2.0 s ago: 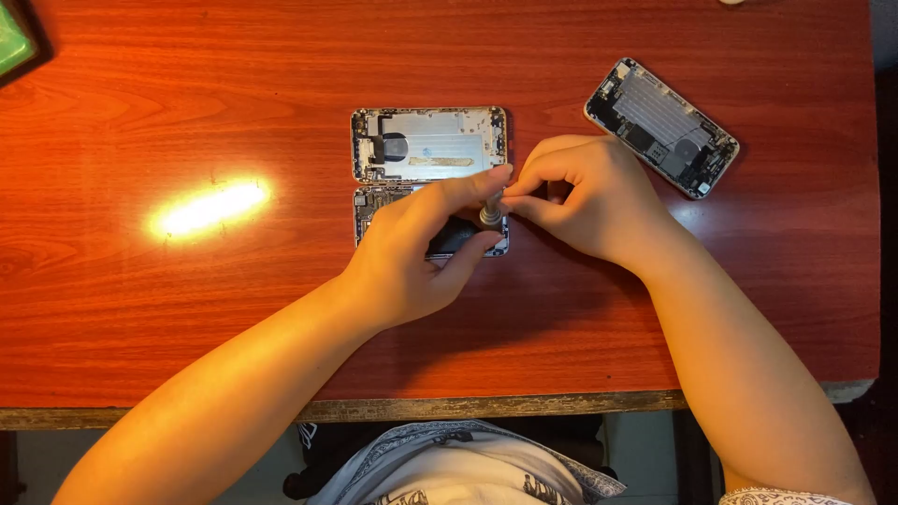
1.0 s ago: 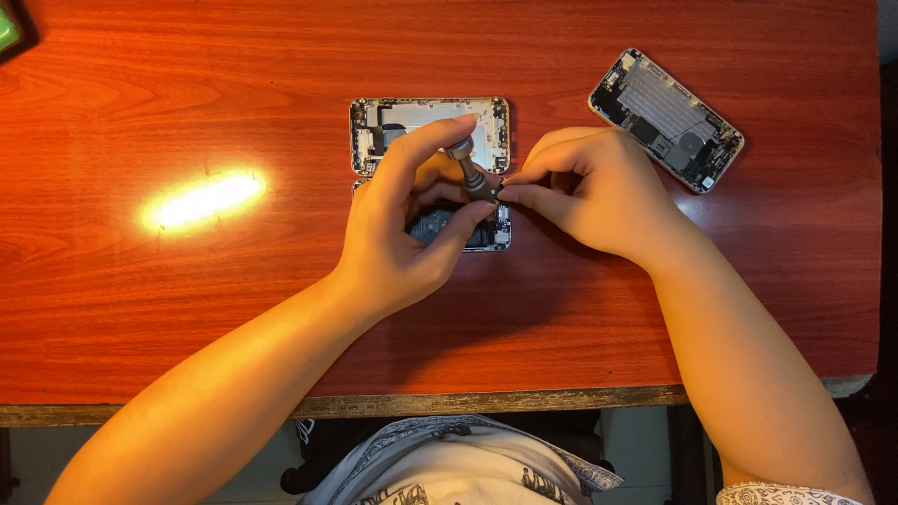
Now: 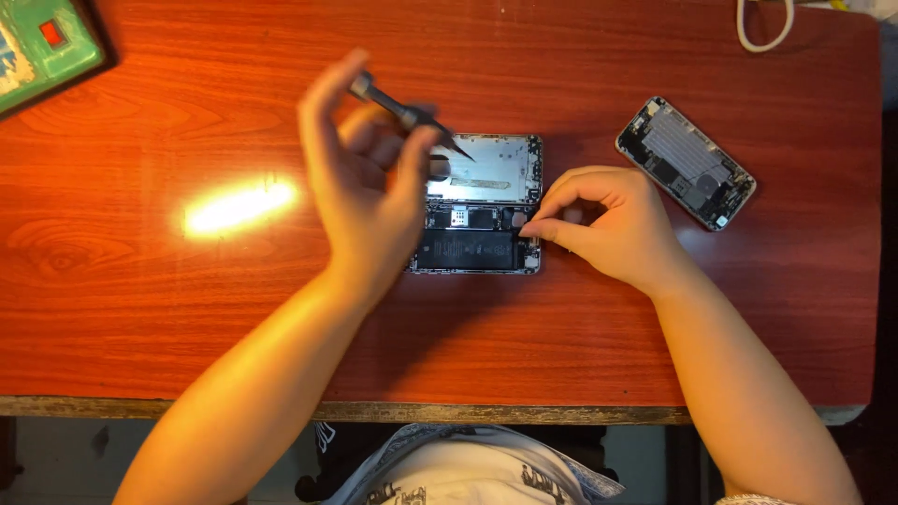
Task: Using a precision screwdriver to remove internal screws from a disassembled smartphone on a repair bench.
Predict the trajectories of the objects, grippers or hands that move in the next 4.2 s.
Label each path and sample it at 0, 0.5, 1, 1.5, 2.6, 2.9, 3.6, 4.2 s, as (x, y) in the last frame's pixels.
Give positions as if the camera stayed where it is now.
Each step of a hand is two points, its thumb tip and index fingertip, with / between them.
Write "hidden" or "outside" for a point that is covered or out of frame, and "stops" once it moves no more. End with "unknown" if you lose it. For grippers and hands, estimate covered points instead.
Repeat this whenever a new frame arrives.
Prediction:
silver precision screwdriver: (408, 115) (348, 78) (378, 91) (356, 79) (418, 99) (444, 117) (454, 125) (447, 121)
left hand: (431, 131)/(362, 67) (368, 83)/(292, 37) (395, 102)/(328, 53) (370, 82)/(304, 47) (431, 119)/(388, 48) (459, 137)/(428, 69) (468, 148)/(441, 77) (460, 144)/(429, 71)
right hand: (521, 230)/(533, 230) (547, 188)/(539, 198) (542, 190)/(554, 189) (528, 173)/(531, 172) (537, 133)/(536, 135) (515, 152)/(512, 152) (484, 187)/(491, 175) (483, 186)/(490, 177)

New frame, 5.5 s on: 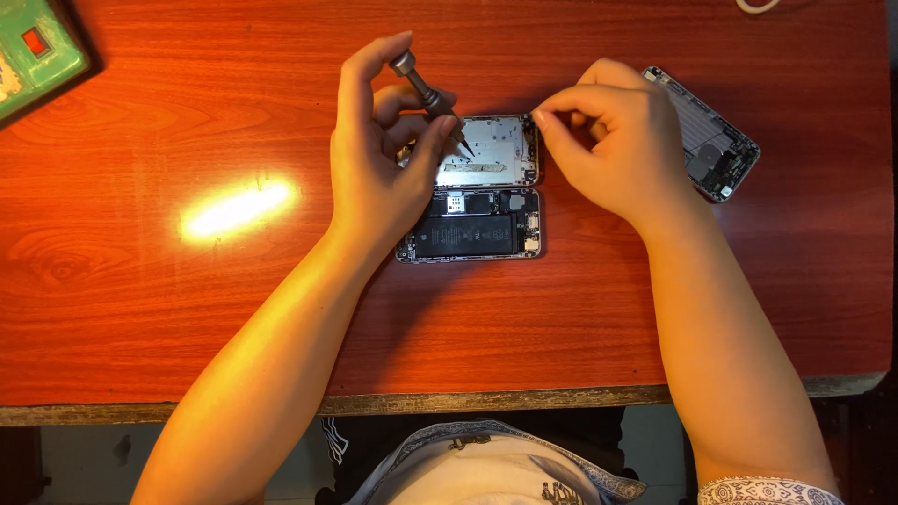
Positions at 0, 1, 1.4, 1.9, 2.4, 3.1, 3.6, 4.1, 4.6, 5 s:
silver precision screwdriver: (432, 102) (467, 111) (478, 122) (477, 124) (476, 121) (474, 125) (521, 160) (534, 170) (545, 186) hidden
left hand: (447, 121)/(405, 49) (485, 134)/(450, 65) (484, 144)/(474, 71) (485, 144)/(470, 77) (482, 145)/(469, 69) (487, 147)/(458, 72) (522, 185)/(521, 118) (536, 192)/(542, 126) (535, 200)/(562, 158) (556, 193)/(589, 204)
right hand: (541, 113)/(536, 117) (497, 162)/(505, 157) (495, 167)/(508, 160) (493, 168)/(504, 161) (494, 169)/(504, 164) (552, 108)/(551, 124) (529, 199)/(568, 197) (536, 194)/(566, 200) (537, 190)/(580, 197) (569, 194)/(571, 203)

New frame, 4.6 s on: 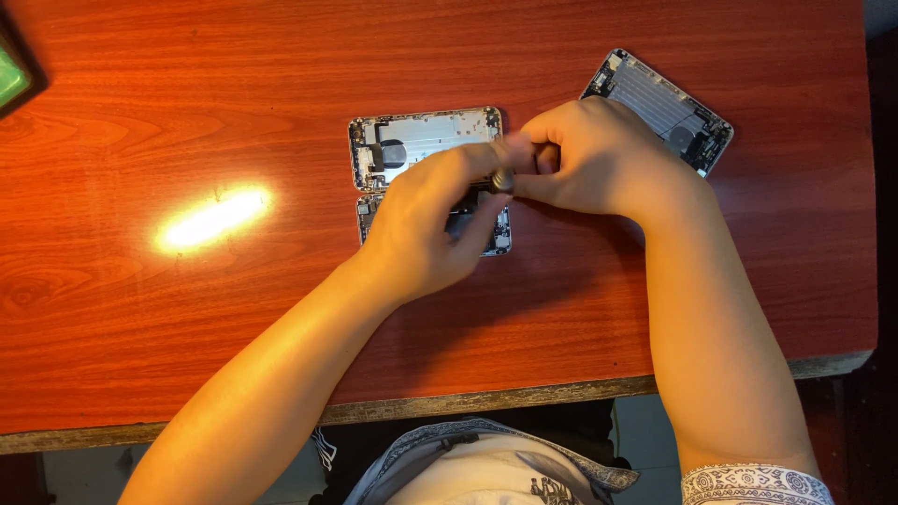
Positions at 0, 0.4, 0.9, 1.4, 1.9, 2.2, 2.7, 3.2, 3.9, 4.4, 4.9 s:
silver precision screwdriver: (502, 180) hidden hidden hidden hidden (498, 161) (394, 87) (405, 85) (429, 101) (442, 112) (439, 114)
left hand: (495, 195)/(516, 149) (511, 187)/(544, 197) (556, 228)/(534, 199) (534, 187)/(517, 187) (502, 196)/(527, 195) (504, 184)/(519, 119) (413, 116)/(370, 29) (418, 116)/(384, 32) (445, 132)/(416, 50) (444, 138)/(437, 62) (449, 136)/(437, 64)
right hand: (501, 183)/(545, 188) (533, 186)/(536, 194) (519, 191)/(540, 198) (521, 189)/(535, 192) (520, 192)/(537, 199) (499, 190)/(540, 189) (504, 196)/(530, 193) (486, 175)/(504, 180) (451, 159)/(462, 149) (463, 161)/(475, 168) (464, 171)/(454, 163)

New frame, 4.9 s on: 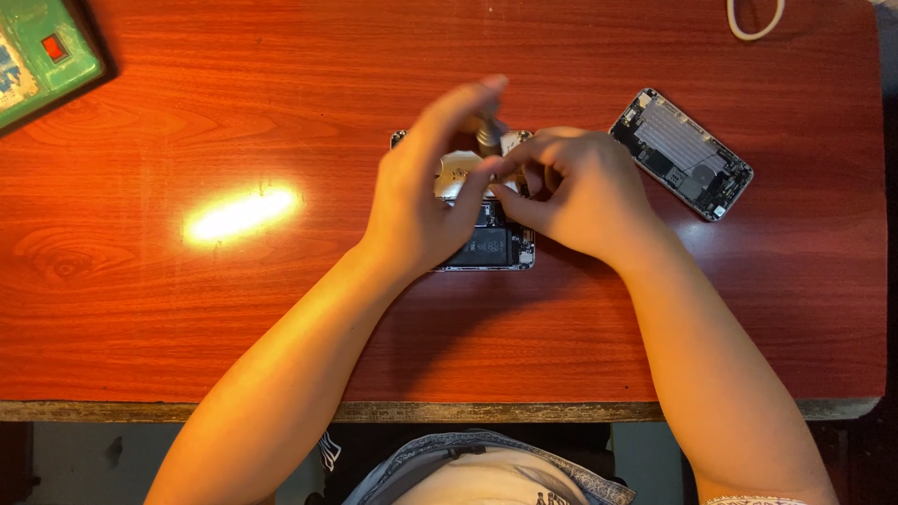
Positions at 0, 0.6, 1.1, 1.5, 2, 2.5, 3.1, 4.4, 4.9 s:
silver precision screwdriver: (487, 135) (429, 96) (500, 165) (506, 173) (512, 182) hidden hidden (455, 116) (459, 122)
left hand: (492, 156)/(492, 90) (456, 110)/(385, 39) (508, 193)/(508, 129) (511, 198)/(516, 138) (515, 201)/(522, 152) (533, 211)/(521, 207) (518, 198)/(526, 213) (463, 142)/(451, 68) (470, 145)/(446, 68)
right hand: (497, 189)/(489, 181) (538, 154)/(552, 180) (520, 214)/(572, 215) (520, 213)/(572, 216) (507, 213)/(574, 220) (520, 213)/(564, 216) (521, 202)/(561, 217) (509, 188)/(522, 188) (485, 192)/(488, 173)

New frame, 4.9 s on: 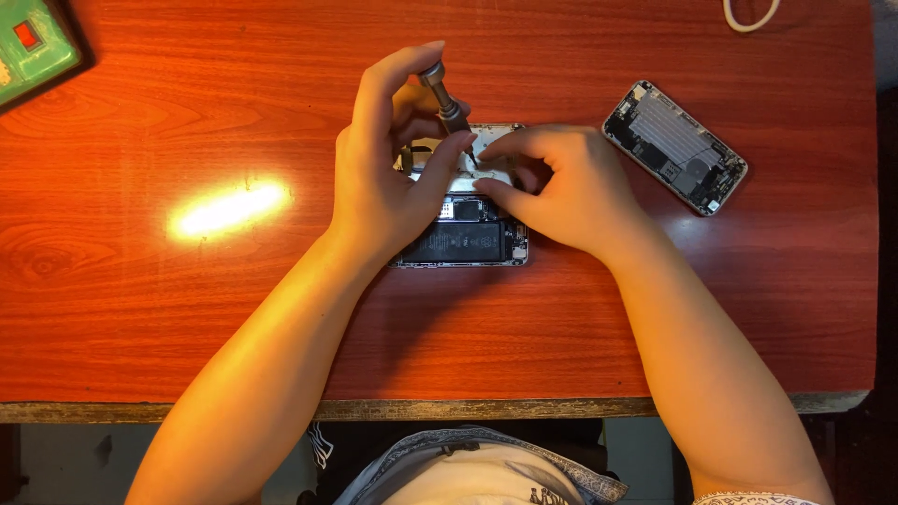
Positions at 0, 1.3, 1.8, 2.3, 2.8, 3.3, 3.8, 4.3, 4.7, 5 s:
silver precision screwdriver: (450, 112) (518, 194) (520, 190) (524, 195) hidden hidden hidden hidden (421, 93) (443, 110)
left hand: (462, 137)/(436, 56) (526, 222)/(531, 164) (524, 216)/(532, 158) (526, 222)/(538, 163) (527, 212)/(559, 221) (583, 241)/(553, 234) (524, 224)/(550, 242) (542, 225)/(566, 216) (429, 108)/(403, 38) (451, 130)/(438, 58)
right hand: (477, 185)/(480, 165) (531, 200)/(550, 205) (535, 205)/(550, 207) (535, 202)/(552, 208) (548, 216)/(557, 204) (544, 214)/(557, 210) (554, 206)/(555, 207) (533, 208)/(562, 207) (521, 185)/(545, 192) (500, 179)/(507, 176)

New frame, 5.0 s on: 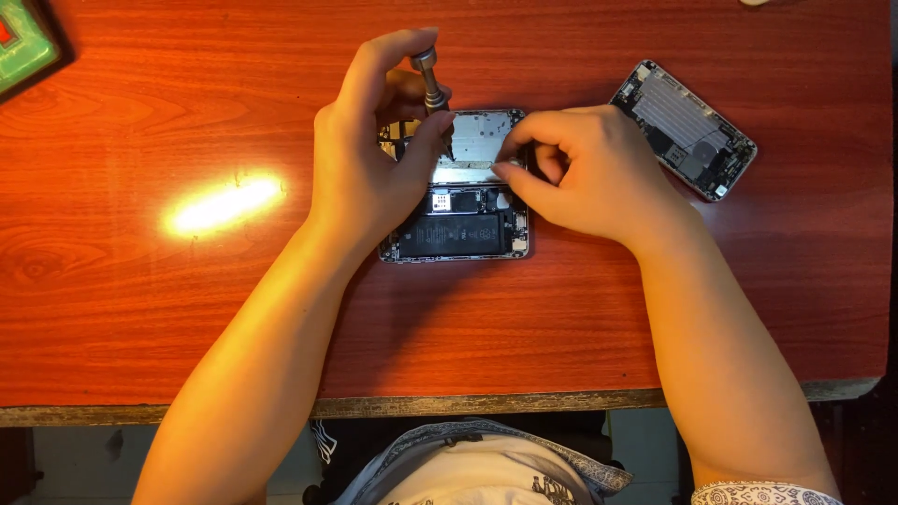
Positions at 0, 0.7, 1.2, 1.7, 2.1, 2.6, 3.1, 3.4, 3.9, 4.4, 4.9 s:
silver precision screwdriver: (435, 98) (448, 104) (466, 118) (472, 133) (475, 136) (476, 137) (472, 131) (471, 128) (470, 133) (474, 139) (483, 148)
left hand: (445, 119)/(427, 42) (456, 124)/(433, 46) (464, 137)/(463, 63) (479, 162)/(477, 82) (482, 165)/(481, 92) (481, 166)/(483, 93) (479, 162)/(471, 77) (476, 157)/(469, 73) (472, 160)/(469, 80) (478, 168)/(480, 95) (482, 171)/(495, 113)
right hand: (497, 170)/(505, 165) (466, 172)/(477, 162) (476, 171)/(486, 171) (524, 163)/(537, 173) (517, 198)/(550, 197) (516, 201)/(548, 197) (499, 198)/(495, 185) (486, 199)/(493, 200) (502, 199)/(507, 184) (516, 198)/(527, 187) (516, 171)/(539, 172)

